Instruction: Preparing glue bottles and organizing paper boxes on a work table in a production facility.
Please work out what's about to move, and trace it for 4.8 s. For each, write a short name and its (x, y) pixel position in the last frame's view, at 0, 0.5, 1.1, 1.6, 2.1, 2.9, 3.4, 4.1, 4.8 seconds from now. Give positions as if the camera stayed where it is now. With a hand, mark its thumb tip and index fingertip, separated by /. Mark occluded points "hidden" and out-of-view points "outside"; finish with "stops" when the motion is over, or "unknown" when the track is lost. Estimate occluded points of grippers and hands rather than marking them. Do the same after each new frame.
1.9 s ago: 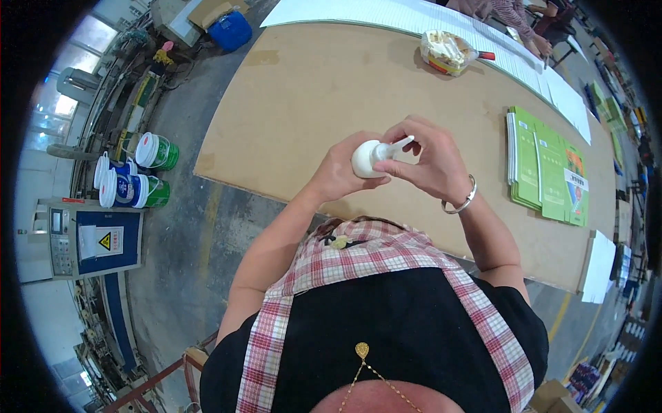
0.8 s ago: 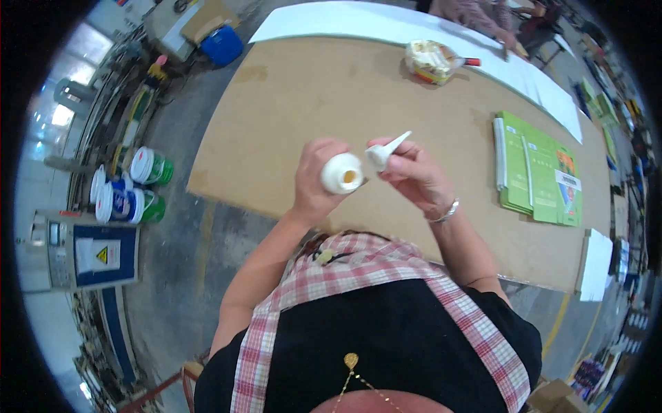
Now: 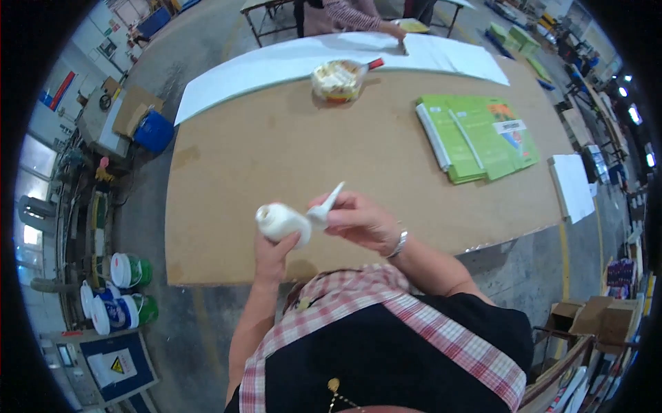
white plastic glue bottle: (283, 224) (316, 125) (325, 95) (346, 105) (325, 112) (307, 79) (310, 76) (314, 74) (317, 73)
white pointed nozzle cap: (324, 208) (423, 221) (454, 159) (446, 165) stops
left hand: (298, 235)/(278, 207) (329, 131)/(314, 114) (338, 94)/(320, 87) (359, 110)/(342, 97) (338, 115)/(322, 106) (303, 87)/(303, 74) (301, 72)/(307, 69) (308, 69)/(309, 69) (310, 69)/(311, 67)
right hand: (331, 217)/(312, 206) (430, 230)/(419, 213) (460, 162)/(448, 156) (451, 170)/(439, 162) (452, 172)/(438, 164) (455, 165)/(444, 163) stops

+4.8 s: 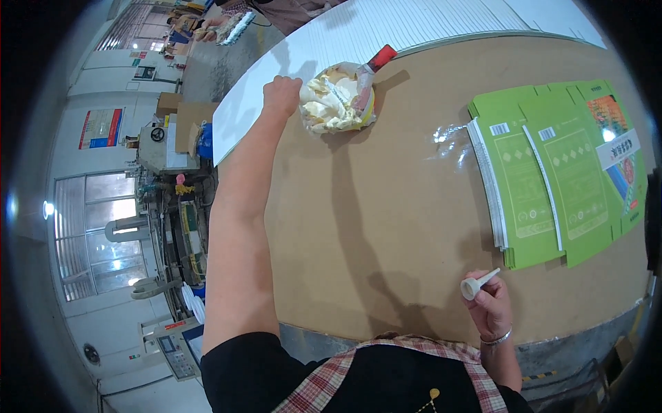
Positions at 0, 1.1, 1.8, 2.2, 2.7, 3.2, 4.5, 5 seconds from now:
left hand: (292, 93)/(294, 89) (293, 90)/(294, 85) (293, 88)/(293, 88) (293, 87)/(293, 88) (296, 87)/(296, 88) (296, 86)/(296, 88) (313, 109)/(295, 90) (301, 107)/(299, 86)

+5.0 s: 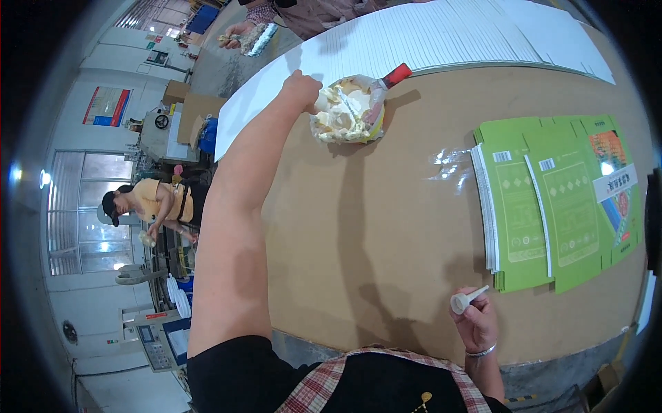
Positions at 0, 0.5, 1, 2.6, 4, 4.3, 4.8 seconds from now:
left hand: (313, 113)/(313, 93) (311, 110)/(311, 92) (312, 94)/(312, 93) (306, 101)/(317, 95) (309, 99)/(316, 94) (313, 110)/(319, 91) (318, 112)/(314, 91)

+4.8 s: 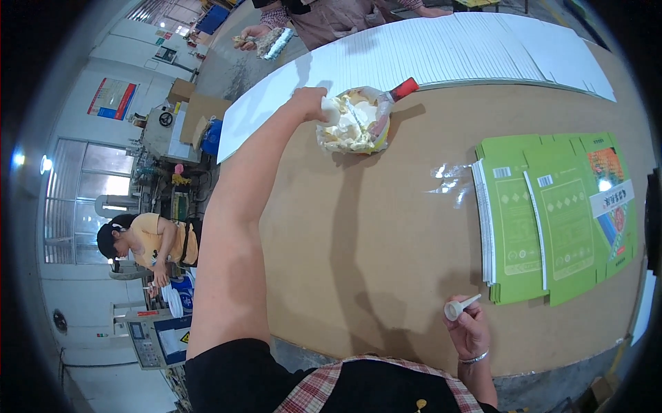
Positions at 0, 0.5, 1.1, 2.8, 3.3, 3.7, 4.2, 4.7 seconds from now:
left hand: (325, 121)/(322, 100) (335, 111)/(321, 96) (332, 111)/(321, 97) (329, 102)/(324, 87) (330, 101)/(327, 88) (325, 104)/(320, 91) (330, 103)/(324, 90) (328, 99)/(321, 88)

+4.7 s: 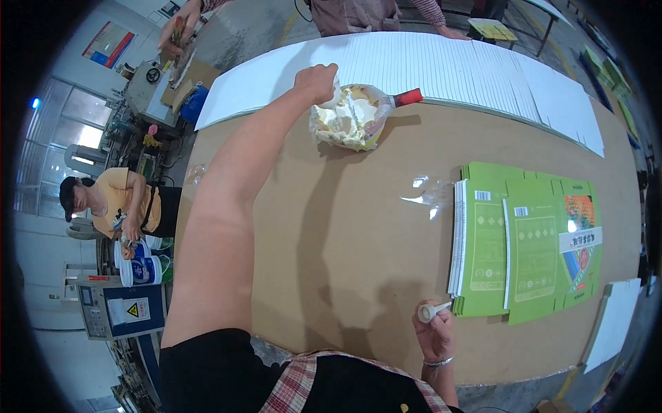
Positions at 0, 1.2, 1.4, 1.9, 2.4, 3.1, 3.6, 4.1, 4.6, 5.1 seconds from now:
left hand: (332, 88)/(328, 76) (332, 87)/(328, 74) (332, 88)/(330, 75) (329, 104)/(326, 80) (321, 105)/(334, 80) (326, 109)/(330, 87) (325, 102)/(327, 85) stops

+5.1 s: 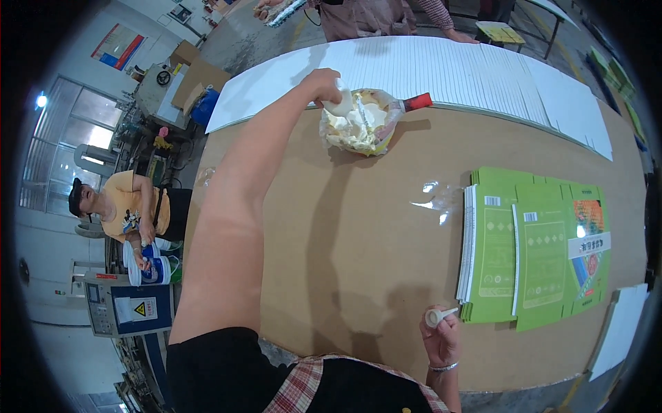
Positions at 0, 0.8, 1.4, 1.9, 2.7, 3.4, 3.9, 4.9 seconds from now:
white plastic glue bottle: (341, 99) (343, 93) (297, 105) (338, 102) (340, 97) (342, 97) (342, 98) (333, 111)
white pointed nozzle cap: (438, 317) (442, 316) (450, 273) (493, 275) (498, 276) (498, 276) (498, 277) (490, 278)
left hand: (337, 102)/(339, 84) (343, 97)/(346, 77) (310, 102)/(316, 81) (333, 105)/(335, 83) (335, 97)/(341, 79) (335, 96)/(342, 78) (336, 99)/(342, 79) (334, 112)/(334, 89)
right hand: (443, 324)/(434, 310) (439, 321)/(434, 308) (452, 284)/(449, 271) (492, 282)/(492, 269) (499, 284)/(498, 268) (500, 284)/(499, 268) (500, 285)/(498, 269) (491, 284)/(493, 274)

